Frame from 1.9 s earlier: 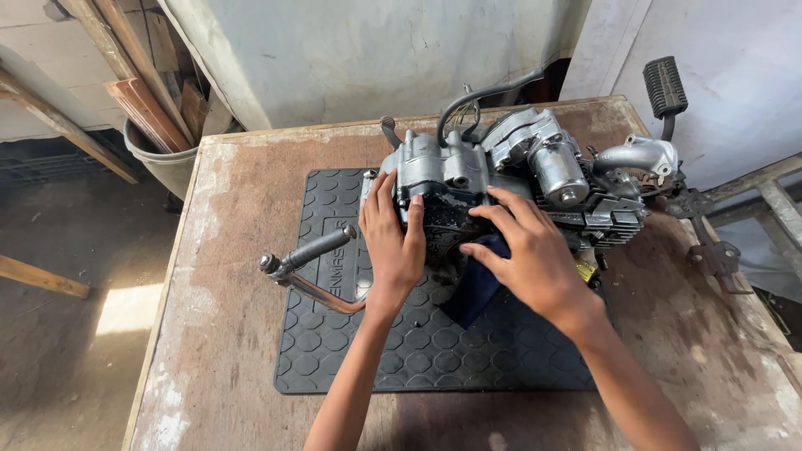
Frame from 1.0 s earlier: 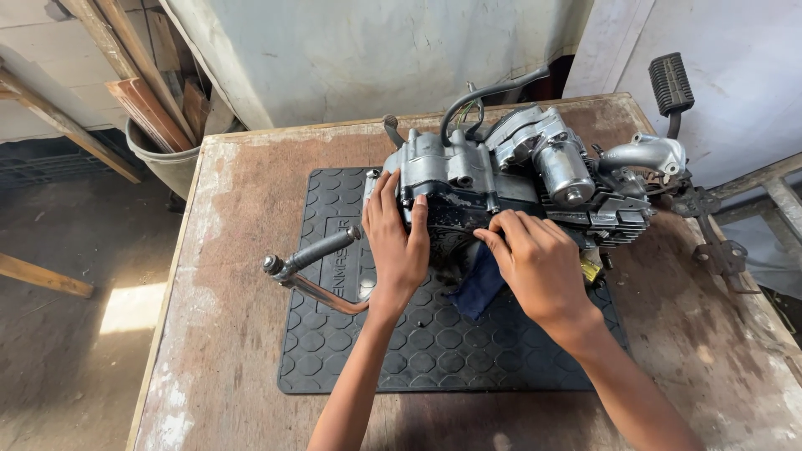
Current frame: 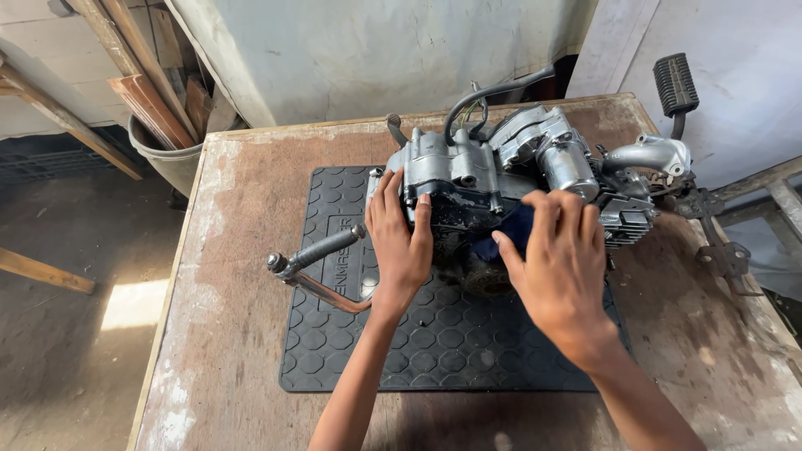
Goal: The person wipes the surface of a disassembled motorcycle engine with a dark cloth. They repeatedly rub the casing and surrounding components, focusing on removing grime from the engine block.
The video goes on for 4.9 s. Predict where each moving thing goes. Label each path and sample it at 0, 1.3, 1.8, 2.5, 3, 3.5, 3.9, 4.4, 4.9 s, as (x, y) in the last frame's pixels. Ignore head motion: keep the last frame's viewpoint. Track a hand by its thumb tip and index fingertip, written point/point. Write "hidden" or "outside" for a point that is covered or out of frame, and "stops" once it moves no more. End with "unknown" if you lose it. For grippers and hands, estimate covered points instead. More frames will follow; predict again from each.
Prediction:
dark blue cloth: (508, 236) (505, 228) (502, 224) (495, 217) (493, 218) (494, 211) (494, 217) (486, 210) (478, 207)
left hand: (425, 196)/(404, 170) (425, 201)/(404, 172) (424, 201)/(403, 172) (440, 207)/(429, 166) (437, 205)/(431, 169) (440, 207)/(431, 169) stops
right hand: (499, 234)/(528, 203) (457, 312)/(488, 231) (471, 296)/(489, 214) (455, 296)/(473, 215) (443, 308)/(460, 226) (449, 282)/(480, 210) (444, 279)/(478, 214) (459, 254)/(489, 202) (458, 252)/(488, 202)

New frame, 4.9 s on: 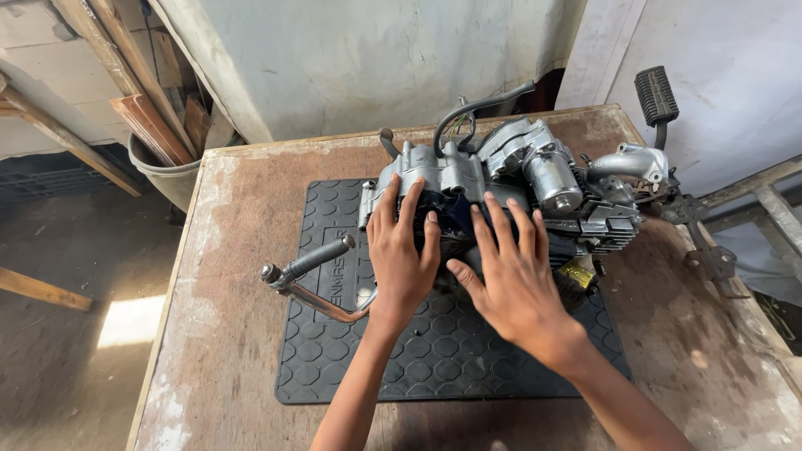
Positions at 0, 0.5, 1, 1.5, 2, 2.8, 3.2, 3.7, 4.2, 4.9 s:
dark blue cloth: (466, 217) (468, 218) (488, 229) (485, 228) (484, 220) (494, 230) (504, 229) (517, 237) (515, 233) (498, 241)
left hand: (433, 216)/(423, 179) (433, 217)/(424, 181) (433, 219)/(421, 182) (432, 220)/(420, 182) (427, 216)/(423, 179) (428, 216)/(420, 180) (428, 218)/(421, 182) (429, 217)/(422, 181) (428, 217)/(420, 181) (410, 211)/(422, 182)
right hand: (448, 261)/(477, 211) (442, 279)/(467, 221) (437, 314)/(449, 240) (436, 294)/(438, 223) (440, 285)/(428, 219) (448, 304)/(447, 234) (455, 298)/(447, 225) (463, 310)/(458, 239) (475, 307)/(475, 240) (505, 260)/(507, 251)

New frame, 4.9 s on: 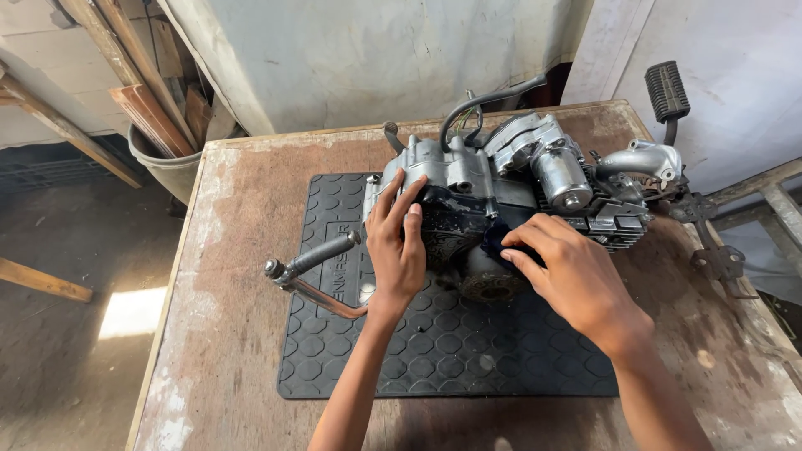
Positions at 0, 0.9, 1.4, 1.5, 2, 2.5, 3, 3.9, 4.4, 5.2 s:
dark blue cloth: (504, 237) (514, 246) (505, 254) (505, 254) (511, 240) (489, 245) (493, 248) (491, 240) (485, 275) (474, 205)
left hand: (414, 206)/(426, 176) (411, 207)/(425, 180) (414, 209)/(427, 181) (414, 210)/(426, 181) (419, 210)/(426, 181) (413, 206)/(421, 176) (419, 208)/(425, 179) (411, 207)/(420, 178) (416, 213)/(421, 184) (437, 216)/(426, 181)
right hand: (511, 256)/(512, 248) (461, 310)/(457, 272) (448, 333)/(466, 257) (449, 333)/(467, 256) (453, 315)/(471, 239) (450, 288)/(456, 248) (461, 291)/(460, 264) (499, 261)/(494, 235) (502, 294)/(483, 261) (464, 241)/(469, 178)

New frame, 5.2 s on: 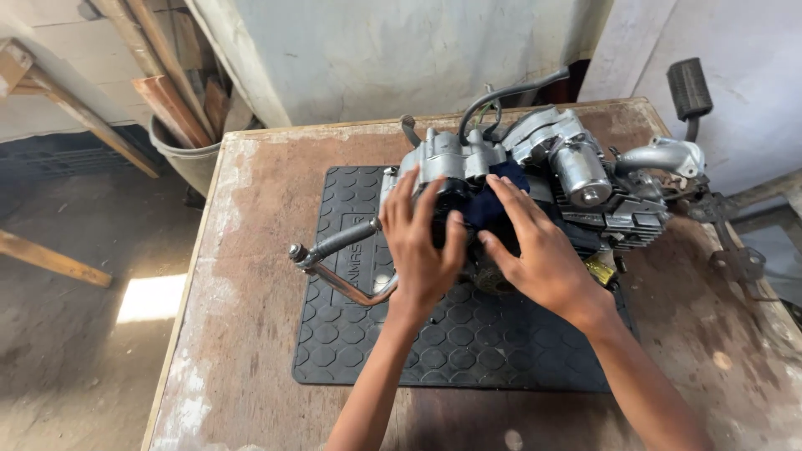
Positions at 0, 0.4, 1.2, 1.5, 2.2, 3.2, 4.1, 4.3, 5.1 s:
dark blue cloth: (493, 200) (520, 205) (508, 189) (506, 204) (498, 240) (500, 244) (523, 228) (504, 243) (516, 219)
left hand: (456, 210)/(446, 175) (522, 230)/(513, 177) (565, 257)/(535, 187) (549, 275)/(532, 212) (526, 314)/(525, 259) (523, 313)/(514, 265) (535, 291)/(541, 248) (522, 306)/(518, 268) (530, 292)/(542, 241)
right hand: (481, 236)/(488, 173) (552, 186)/(534, 154) (550, 182)/(544, 193) (556, 184)/(551, 200) (564, 185)/(559, 205) (562, 183)/(559, 199) (535, 221)/(549, 170) (540, 219)/(548, 173) (538, 244)/(551, 188)

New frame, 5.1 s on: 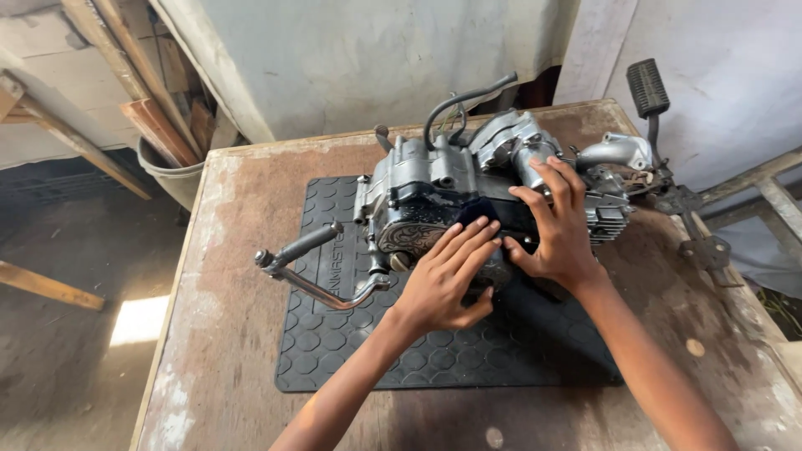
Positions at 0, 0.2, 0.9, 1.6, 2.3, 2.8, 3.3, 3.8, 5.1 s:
dark blue cloth: (476, 217) (444, 242) (453, 231) (465, 224) (444, 249) (464, 234) (481, 226) (487, 225) (454, 247)
left hand: (494, 286)/(501, 236) (472, 310)/(471, 259) (474, 293)/(481, 249) (491, 295)/(472, 229) (476, 321)/(458, 266) (489, 308)/(482, 248) (495, 294)/(503, 240) (495, 283)/(507, 240) (479, 305)/(502, 276)

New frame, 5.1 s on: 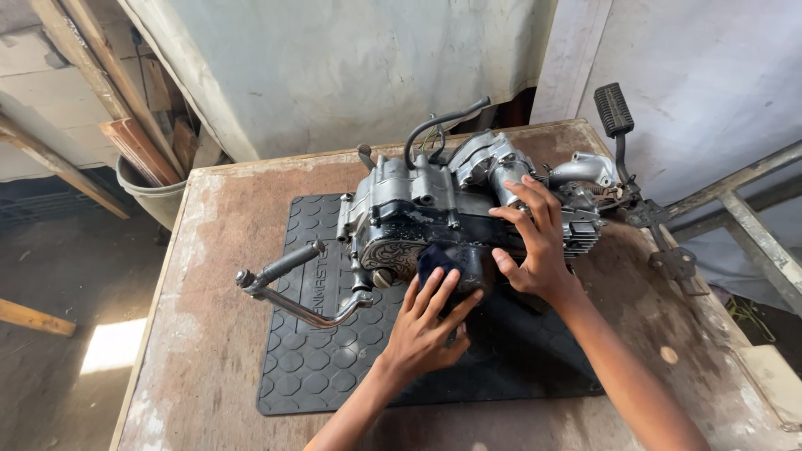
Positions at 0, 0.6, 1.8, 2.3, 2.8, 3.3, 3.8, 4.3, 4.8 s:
dark blue cloth: (437, 264) (440, 256) (462, 262) (444, 264) (436, 270) (435, 280) (447, 267) (456, 261) (452, 258)
left hand: (462, 322)/(484, 293) (465, 319)/(474, 278) (435, 295)/(464, 264) (464, 317)/(445, 277) (480, 322)/(440, 282) (490, 329)/(449, 289) (482, 314)/(461, 273) (484, 307)/(480, 259) (505, 298)/(501, 253)

